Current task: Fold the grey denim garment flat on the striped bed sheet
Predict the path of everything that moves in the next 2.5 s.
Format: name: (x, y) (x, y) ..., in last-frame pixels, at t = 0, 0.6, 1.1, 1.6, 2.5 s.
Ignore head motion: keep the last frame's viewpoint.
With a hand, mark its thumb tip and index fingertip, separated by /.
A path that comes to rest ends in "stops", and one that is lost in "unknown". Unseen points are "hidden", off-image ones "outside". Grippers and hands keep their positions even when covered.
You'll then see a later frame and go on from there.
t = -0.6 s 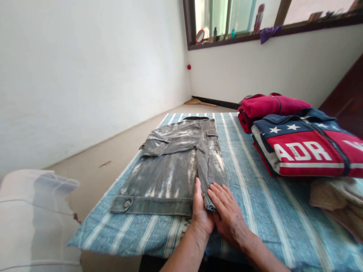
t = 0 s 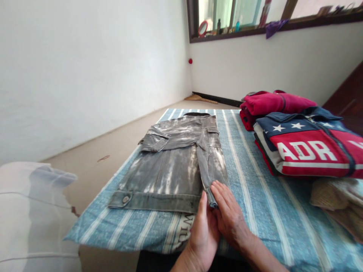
left hand: (206, 191)/(219, 187) (209, 204)/(211, 200) (212, 206)/(212, 202) (210, 206)/(202, 209) (195, 203)/(200, 199)
right hand: (219, 203)/(212, 187) (212, 207)/(203, 191) (211, 214)/(205, 193) (207, 198)/(202, 187) (198, 192)/(196, 180)

